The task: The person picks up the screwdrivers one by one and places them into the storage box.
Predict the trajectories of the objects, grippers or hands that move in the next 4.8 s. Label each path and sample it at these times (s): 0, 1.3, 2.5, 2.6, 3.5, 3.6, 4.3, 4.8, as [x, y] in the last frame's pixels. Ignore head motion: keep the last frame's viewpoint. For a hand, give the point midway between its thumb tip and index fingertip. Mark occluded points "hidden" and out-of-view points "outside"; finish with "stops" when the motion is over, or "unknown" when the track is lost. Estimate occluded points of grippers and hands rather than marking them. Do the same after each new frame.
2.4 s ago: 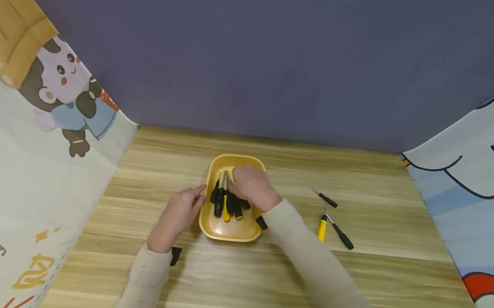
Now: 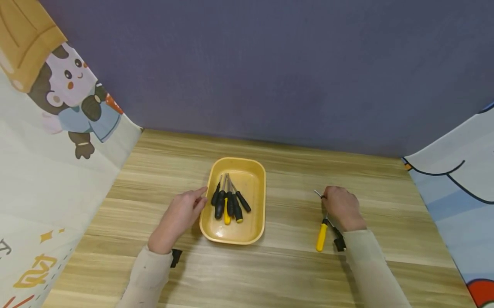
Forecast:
small black screwdriver: [321, 196] [255, 187] hidden hidden hidden hidden hidden hidden
right hand: [329, 202] [258, 187] [233, 194] [238, 194] [305, 209] [312, 213] [327, 238] [327, 238]

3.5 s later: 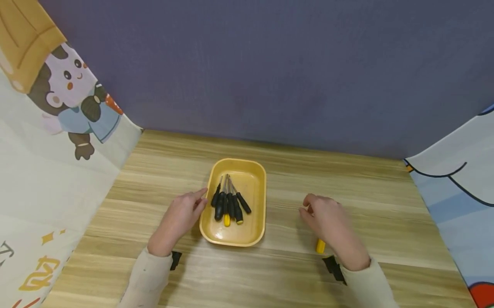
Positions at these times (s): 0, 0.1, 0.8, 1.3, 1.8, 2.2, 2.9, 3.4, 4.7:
yellow-handled screwdriver: [321, 245] [321, 245] [324, 235] [323, 233] [324, 232] [316, 229] [267, 193] [231, 197] [218, 193]
right hand: [305, 211] [313, 215] [327, 240] [328, 240] [328, 239] [320, 236] [273, 198] [230, 196] [267, 200]

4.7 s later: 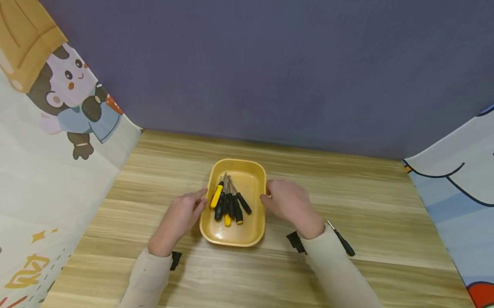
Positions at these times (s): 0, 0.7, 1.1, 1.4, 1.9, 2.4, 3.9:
long slim black screwdriver: [343, 240] [339, 235] [337, 232] [337, 233] [337, 233] [321, 222] [240, 201]
right hand: [267, 199] [330, 229] [343, 240] [343, 243] [343, 243] [324, 228] [240, 191]

